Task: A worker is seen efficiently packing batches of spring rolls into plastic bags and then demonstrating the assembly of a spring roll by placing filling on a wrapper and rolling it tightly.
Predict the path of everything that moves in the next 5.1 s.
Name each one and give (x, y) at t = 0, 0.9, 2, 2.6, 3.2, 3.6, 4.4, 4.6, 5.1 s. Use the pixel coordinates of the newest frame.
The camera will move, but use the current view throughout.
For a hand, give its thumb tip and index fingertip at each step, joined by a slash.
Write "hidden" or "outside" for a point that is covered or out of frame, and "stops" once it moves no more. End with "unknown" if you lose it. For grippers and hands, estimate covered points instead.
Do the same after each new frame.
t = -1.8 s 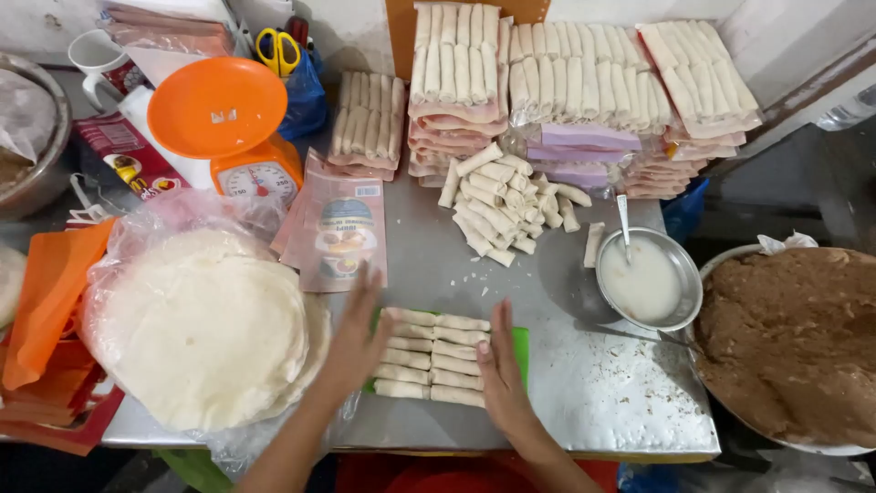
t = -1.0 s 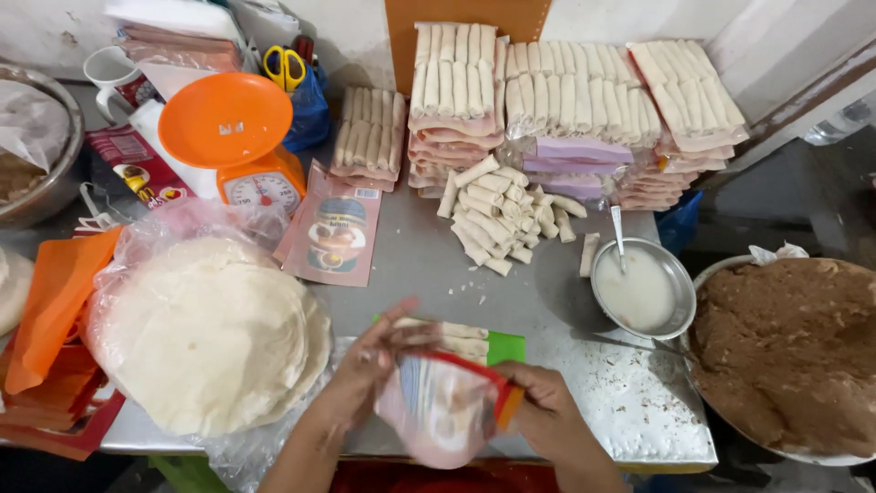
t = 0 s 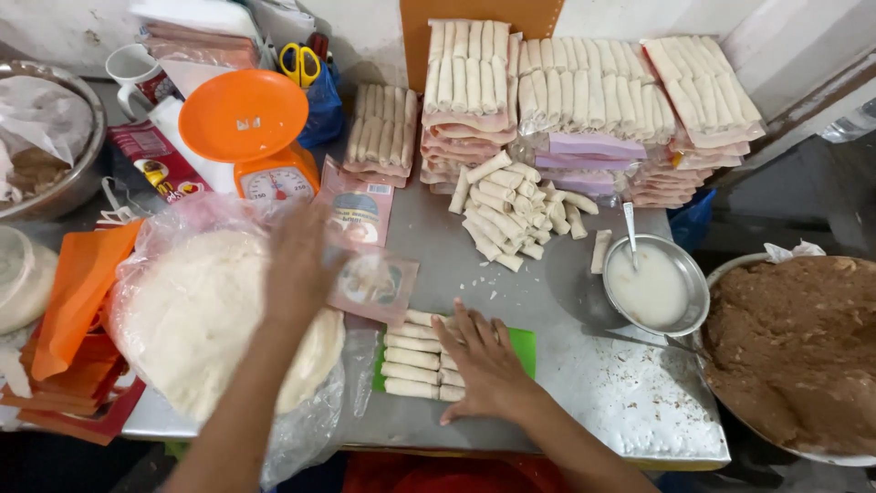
green plastic sheet: (456, 363) (504, 366) (488, 352) (500, 344) (472, 275) (443, 325) stops
printed plastic pouch: (363, 281) (401, 289) (482, 372) (467, 366) (510, 390) (282, 107) (236, 109) stops
batch of spring rolls: (431, 357) (473, 348) (468, 375) (454, 375) hidden hidden hidden hidden hidden
left hand: (349, 251)/(325, 206) (454, 329)/(456, 303) (490, 396)/(483, 363) (490, 376)/(480, 366) (496, 392)/(509, 384) (215, 74)/(207, 94) (173, 120)/(178, 132) (108, 116)/(137, 131) (114, 132)/(147, 148)
right hand: (442, 428)/(435, 318) (475, 399)/(504, 327) (501, 362)/(504, 306) (483, 419)/(469, 371) (549, 295)/(556, 298) (486, 402)/(509, 361) (490, 398)/(512, 359) stops

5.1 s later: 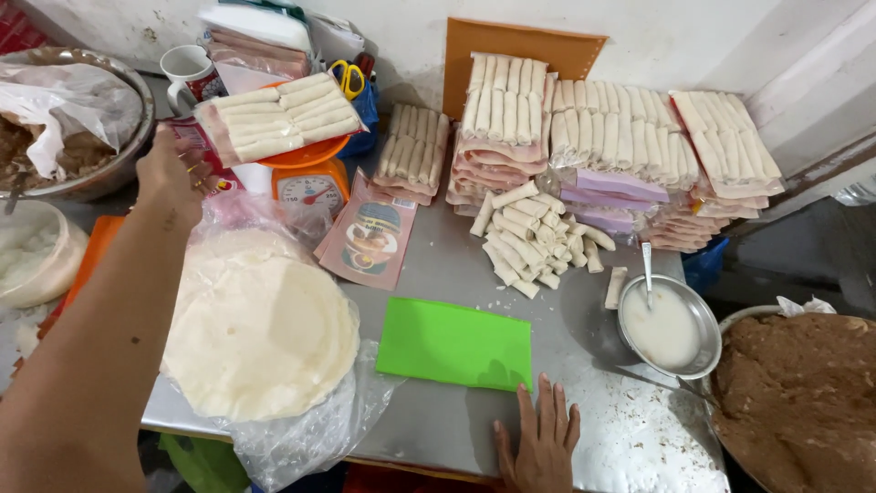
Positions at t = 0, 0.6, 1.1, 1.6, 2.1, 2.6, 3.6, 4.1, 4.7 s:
printed plastic pouch: (281, 119) (217, 90) (433, 303) (438, 305) (438, 305) (438, 305) (438, 305) (438, 305) (438, 328)
stack of round wrappers in plastic: (257, 326) (257, 326) (257, 326) (257, 326) (257, 326) (253, 324) (251, 349) stops
left hand: (164, 127)/(191, 145) (179, 58)/(141, 67) (382, 270)/(388, 278) (340, 178)/(271, 166) (340, 194)/(274, 178) (257, 228)/(249, 226) (341, 181)/(273, 172) (347, 228)/(294, 207) (381, 334)/(382, 349)
right hand: (498, 424)/(521, 387) (497, 426)/(519, 389) (496, 426)/(518, 391) (497, 420)/(519, 387) (498, 420)/(517, 389) (499, 420)/(518, 388) (500, 419)/(519, 387) (500, 420)/(517, 387) (499, 421)/(506, 411)

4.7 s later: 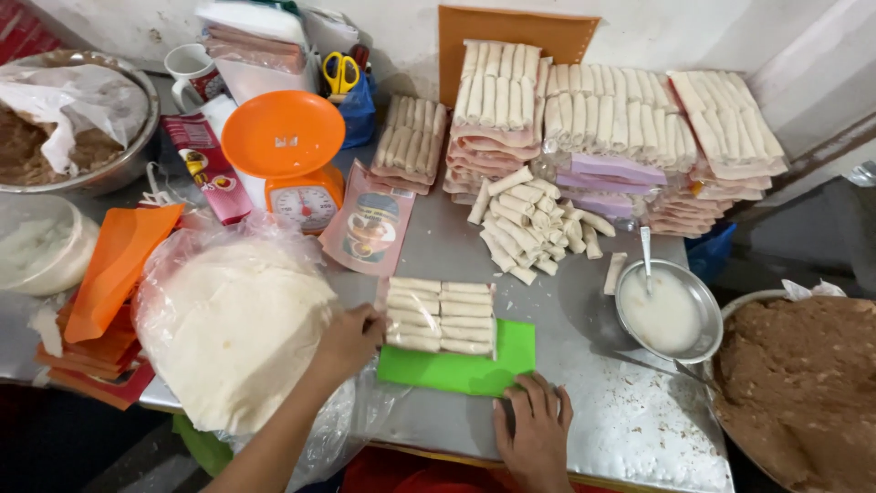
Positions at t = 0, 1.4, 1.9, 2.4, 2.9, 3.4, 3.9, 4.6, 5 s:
green plastic sheet: (457, 357) (463, 378) (467, 381) (467, 381) (467, 381) (467, 381) (469, 376) (470, 350) (470, 350)
printed plastic pouch: (437, 316) (387, 202) (272, 109) (272, 133) (275, 133) (319, 100) (410, 131) stops
left hand: (380, 323)/(382, 337) (334, 168)/(332, 189) (193, 90)/(201, 112) (173, 123)/(200, 145) (179, 129)/(209, 156) (304, 35)/(302, 44) (398, 160)/(409, 166) (452, 300)/(465, 284) (432, 397)/(438, 375)
right hand: (497, 407)/(505, 398) (457, 432)/(468, 409) (458, 430)/(468, 409) (458, 431)/(468, 409) (463, 433)/(474, 403) (462, 432)/(472, 403) (462, 430)/(471, 403) (524, 220)/(533, 195) (479, 300)/(474, 301)

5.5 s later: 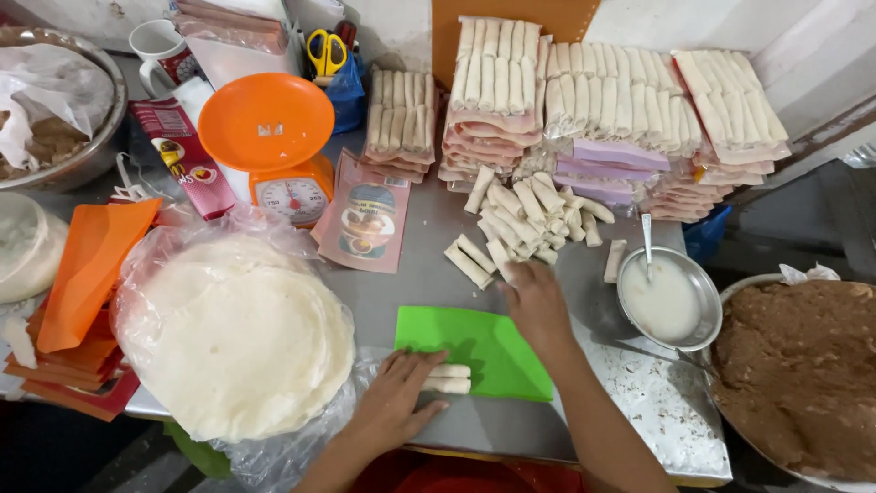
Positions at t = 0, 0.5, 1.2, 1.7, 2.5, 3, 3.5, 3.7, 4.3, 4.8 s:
batch of spring rolls: (445, 379) (447, 368) (460, 362) (453, 356) (462, 348) stops
left hand: (444, 398)/(447, 356) (456, 398)/(453, 353) (472, 410)/(470, 344) (477, 406)/(455, 341) (468, 221)/(451, 201) (465, 280)/(470, 263) (497, 401)/(499, 393) (500, 402)/(505, 392) (483, 309)/(470, 277) (464, 288)/(471, 270)
right hand: (502, 297)/(501, 276) (488, 326)/(470, 295) (507, 270)/(503, 247) (485, 325)/(466, 315) (507, 212)/(524, 202) (557, 313)/(553, 294) (533, 381)/(528, 361) (543, 382)/(531, 358) (479, 293)/(489, 270) (526, 373)/(509, 360)

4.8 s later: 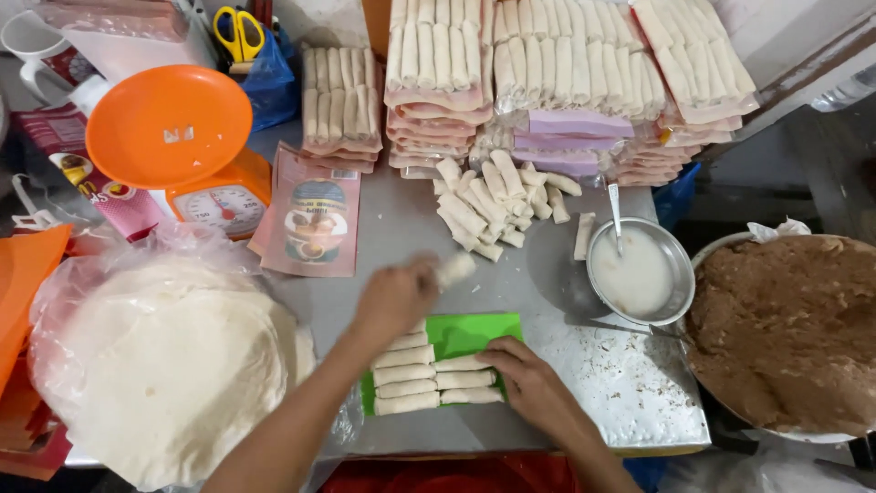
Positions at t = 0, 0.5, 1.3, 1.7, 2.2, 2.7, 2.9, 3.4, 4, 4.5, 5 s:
green plastic sheet: (445, 362) (445, 362) (445, 362) (445, 362) (445, 362) (445, 362) (445, 362) (445, 362) (445, 362) (438, 369) (480, 344)
printed plastic pouch: (313, 219) (313, 219) (313, 219) (313, 219) (313, 219) (313, 217) (317, 221) (436, 385) (436, 378) (300, 311) (324, 312)
batch of spring rolls: (427, 370) (427, 370) (427, 370) (427, 370) (411, 383) (412, 394) (412, 394) (412, 394) (415, 386) (416, 381) (457, 358)
left hand: (427, 283)/(434, 261) (488, 402)/(472, 339) (483, 406)/(470, 348) (486, 406)/(466, 341) (473, 400)/(454, 333) (339, 285)/(334, 256) (324, 281)/(326, 280) (401, 366)/(370, 292) (380, 345)/(388, 354) (305, 279)/(295, 243) (373, 312)/(383, 300)
right hand: (498, 365)/(480, 355) (579, 239)/(591, 231) (490, 240)/(486, 225) (504, 315)/(480, 295) (499, 335)/(479, 305) (494, 343)/(516, 298) (474, 357)/(497, 306) (500, 382)/(485, 361) (490, 362)/(487, 369) (440, 430)/(418, 315) (468, 380)/(494, 319)

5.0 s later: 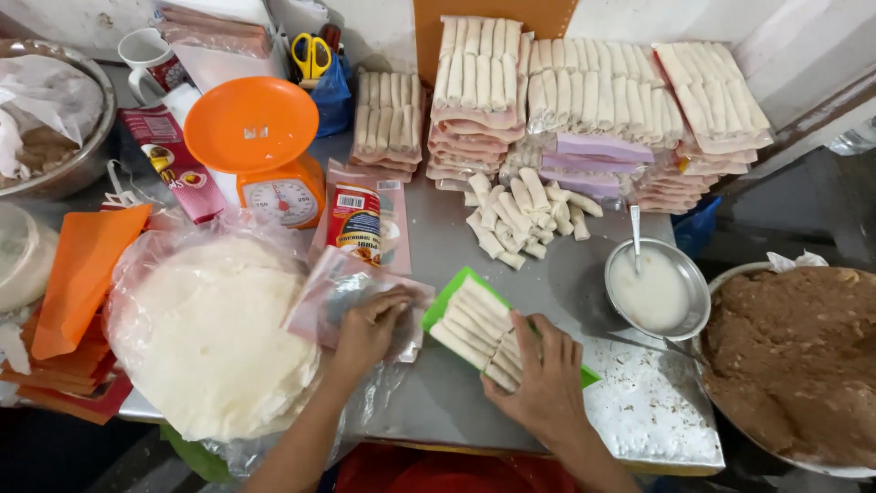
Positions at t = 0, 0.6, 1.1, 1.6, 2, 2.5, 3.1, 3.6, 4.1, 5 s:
green plastic sheet: (500, 340) (484, 365) (485, 347) (471, 347) (496, 259) (462, 324) stops
printed plastic pouch: (356, 304) (387, 298) (418, 298) (472, 373) (491, 369) (297, 110) (248, 119) (249, 123) (248, 121) (393, 91)
batch of spring rolls: (482, 333) (458, 356) (410, 297) (469, 371) hidden hidden hidden hidden hidden hidden
left hand: (401, 306)/(411, 296) (434, 347)/(448, 333) (456, 315)/(462, 290) (493, 400)/(487, 373) (494, 384)/(498, 357) (234, 93)/(235, 99) (184, 130)/(179, 145) (107, 168)/(107, 169) (169, 124)/(190, 164) (369, 85)/(383, 111)
right hand: (484, 377)/(513, 318) (460, 401)/(483, 324) (492, 376)/(518, 309) (495, 347)/(503, 343) (596, 296)/(608, 275) (501, 401)/(525, 371) (504, 401)/(524, 372) stops

